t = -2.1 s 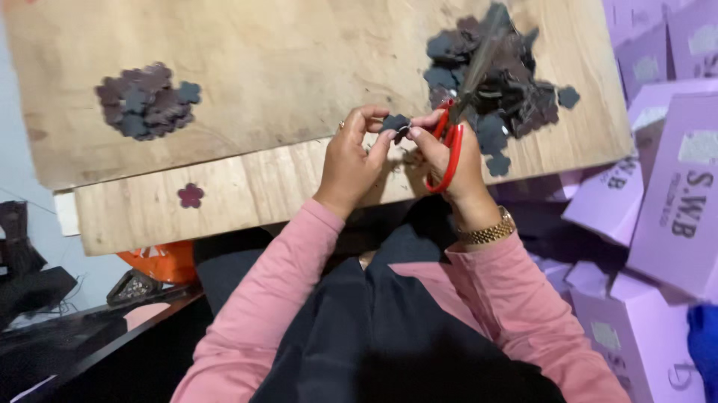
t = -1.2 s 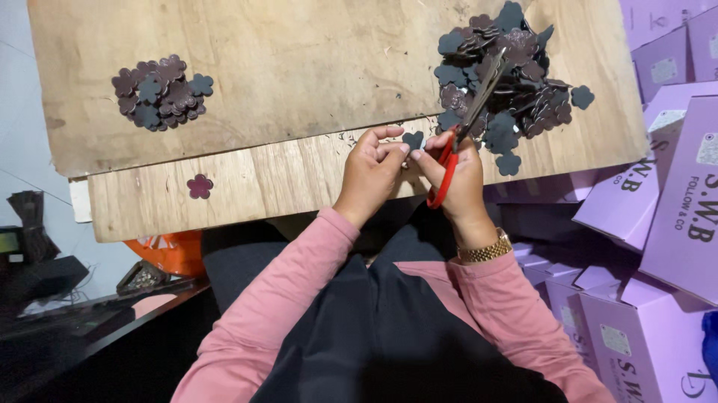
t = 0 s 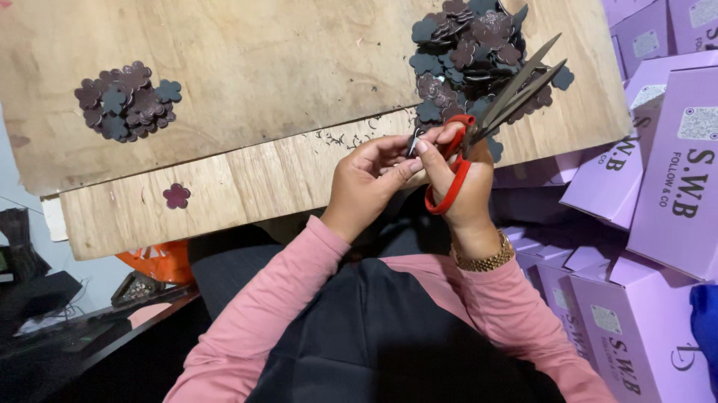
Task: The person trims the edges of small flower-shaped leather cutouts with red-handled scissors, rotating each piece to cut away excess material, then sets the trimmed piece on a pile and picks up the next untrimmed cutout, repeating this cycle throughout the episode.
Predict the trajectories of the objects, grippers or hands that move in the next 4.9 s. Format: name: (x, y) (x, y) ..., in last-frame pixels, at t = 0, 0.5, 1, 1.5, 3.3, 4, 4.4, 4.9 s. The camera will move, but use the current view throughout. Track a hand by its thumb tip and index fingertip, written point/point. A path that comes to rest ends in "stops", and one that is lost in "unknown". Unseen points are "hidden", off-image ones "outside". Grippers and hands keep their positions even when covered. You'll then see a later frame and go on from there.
red-handled scissors: (473, 134) (459, 139) (421, 137) (426, 143) (403, 124) (374, 33) (394, 57) outside
brown leather flower cutout: (414, 143) (380, 144) (345, 153) (308, 135) (345, 139) (240, 81) (275, 102) (216, 11)
left hand: (413, 166)/(412, 144) (358, 148)/(370, 151) (324, 159)/(335, 151) (293, 143)/(301, 140) unknown
right hand: (423, 147)/(442, 140) (403, 147)/(422, 140) (366, 162)/(379, 148) (368, 169)/(384, 157) (356, 137)/(374, 130) (284, 95)/(300, 69) (299, 112)/(321, 84) outside

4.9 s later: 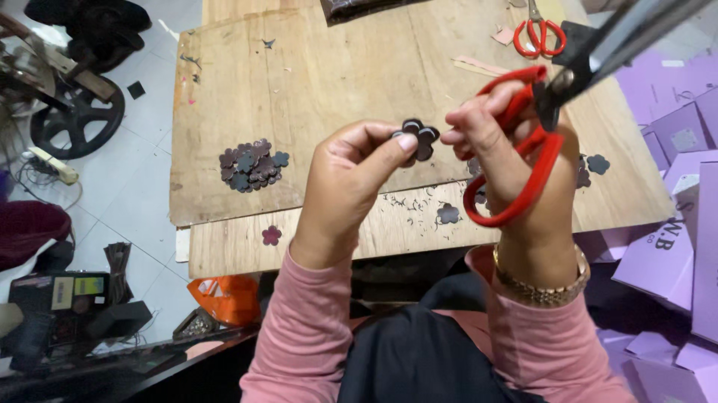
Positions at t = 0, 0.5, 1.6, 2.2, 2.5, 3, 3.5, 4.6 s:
red-handled scissors: (556, 87) (494, 162) (425, 205) (423, 204) (421, 202) (421, 202) (421, 202) (422, 208)
brown leather flower cutout: (416, 139) (417, 164) (413, 160) (412, 159) (411, 158) (410, 159) (411, 157) (408, 167)
left hand: (405, 143)/(412, 140) (400, 163)/(411, 154) (405, 168)/(382, 138) (405, 168)/(380, 139) (404, 168)/(379, 139) (402, 168)/(375, 141) (406, 169)/(404, 169) (399, 174)/(397, 183)
right hand: (470, 115)/(480, 110) (446, 176)/(458, 170) (399, 233)/(403, 211) (405, 222)/(403, 216) (412, 213)/(404, 223) (416, 211)/(407, 227) (414, 212)/(403, 222) (416, 223)/(414, 233)

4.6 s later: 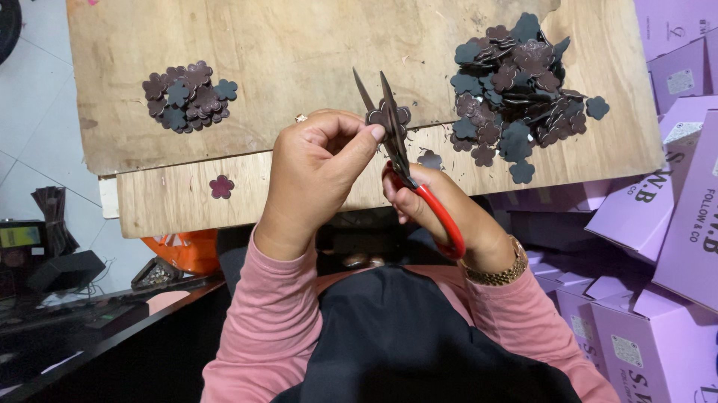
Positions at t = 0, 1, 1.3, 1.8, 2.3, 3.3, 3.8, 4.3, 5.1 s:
red-handled scissors: (404, 174) (399, 168) (396, 167) (399, 166) (467, 135) (503, 117) (505, 126) (389, 170) (398, 168)
brown leather flower cutout: (388, 119) (386, 115) (384, 118) (388, 116) (395, 117) (420, 134) (391, 127) (366, 102) (386, 116)
left hand: (376, 129)/(373, 140) (373, 128)/(370, 135) (373, 127)/(369, 120) (377, 126)/(373, 120) (381, 129)/(374, 120) (411, 137)/(417, 133) (384, 138)/(393, 127) (358, 117)/(342, 71) (377, 127)/(357, 84)
right hand: (396, 194)/(392, 202) (395, 187)/(386, 199) (386, 187)/(383, 195) (389, 183)/(381, 190) (413, 149)/(414, 144) (445, 145)/(455, 131) (432, 145)/(448, 138) (357, 201)/(363, 166) (378, 196)/(366, 170)

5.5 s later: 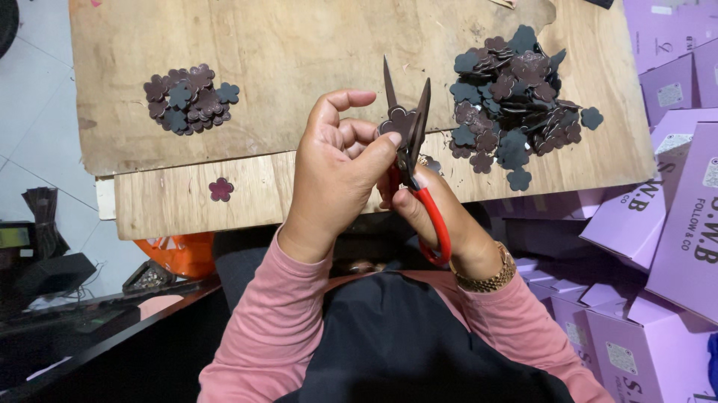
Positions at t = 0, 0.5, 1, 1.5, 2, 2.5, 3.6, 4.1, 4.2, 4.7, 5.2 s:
red-handled scissors: (408, 175) (409, 174) (483, 139) (495, 138) (499, 132) (490, 134) (406, 172) stops
brown leather flower cutout: (398, 125) (400, 124) (420, 142) (417, 137) (409, 130) (414, 126) (397, 118) (394, 116) (394, 116) (391, 116) (390, 111)
left hand: (391, 138)/(370, 98) (391, 135)/(377, 108) (407, 153)/(398, 147) (413, 142)/(414, 142) (404, 140)/(405, 130) (408, 136)/(411, 126) (387, 129)/(380, 118) (386, 127)/(378, 116) (385, 127)/(378, 116) (382, 126)/(375, 119) (381, 128)/(383, 134)
right hand: (400, 197)/(381, 188) (406, 198)/(385, 196) (423, 152)/(432, 139) (431, 149)/(448, 135) (443, 144)/(455, 132) (424, 152)/(439, 142) (389, 191)/(386, 192) (403, 188)/(388, 193) (402, 187)/(390, 194) (402, 184)/(389, 199) (402, 182)/(385, 197)

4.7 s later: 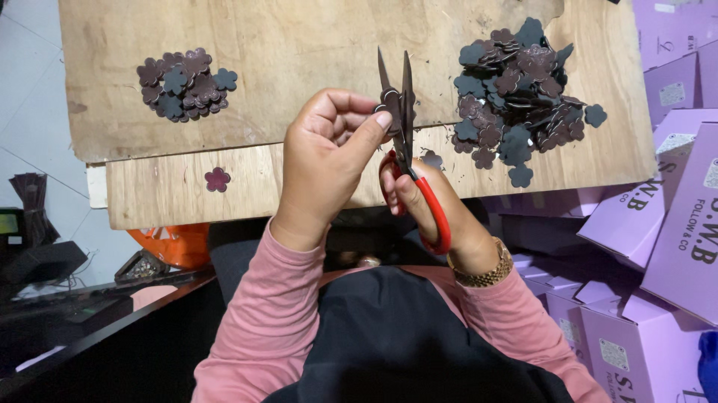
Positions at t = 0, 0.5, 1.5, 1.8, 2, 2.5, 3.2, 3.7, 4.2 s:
brown leather flower cutout: (394, 109) (393, 103) (376, 109) (384, 113) (385, 114) (385, 120) (388, 117) (391, 113) (394, 111)
left hand: (384, 119)/(377, 112) (383, 121)/(385, 127) (366, 121)/(365, 134) (370, 123)/(367, 136) (371, 124)/(368, 138) (372, 130)/(369, 139) (375, 128)/(373, 139) (378, 127)/(377, 137) (382, 125)/(383, 135)
right hand: (404, 180)/(389, 194) (403, 178)/(385, 193) (401, 203)/(389, 204) (403, 204)/(392, 202) (406, 202)/(394, 203) (408, 205)/(395, 209) (410, 199)/(401, 208) (407, 197)/(390, 204) (400, 190)/(386, 197)

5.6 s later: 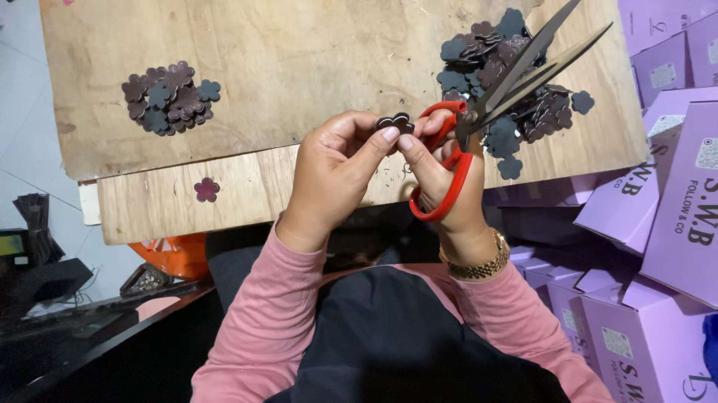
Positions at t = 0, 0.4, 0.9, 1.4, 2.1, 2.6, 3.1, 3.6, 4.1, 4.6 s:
red-handled scissors: (471, 120) (481, 120) (443, 125) (378, 174) (378, 177) (379, 176) (380, 169) (376, 176) stops
brown leather flower cutout: (395, 124) (393, 125) (368, 116) (349, 119) (355, 126) (355, 126) (357, 111) (350, 123) stops
left hand: (389, 134)/(395, 128) (386, 131)/(392, 126) (359, 120)/(368, 107) (343, 126)/(333, 81) (347, 135)/(319, 85) (347, 135)/(318, 88) (350, 127)/(356, 134) (340, 138)/(342, 143) (340, 142)/(333, 153) (343, 141)/(341, 147)
right hand: (406, 142)/(427, 127) (415, 142)/(434, 132) (397, 148)/(408, 135) (358, 204)/(352, 179) (359, 205)/(357, 188) (363, 193)/(364, 192) (375, 191)/(358, 190) (370, 204)/(363, 204) (374, 200)/(375, 211) (377, 199)/(365, 210)

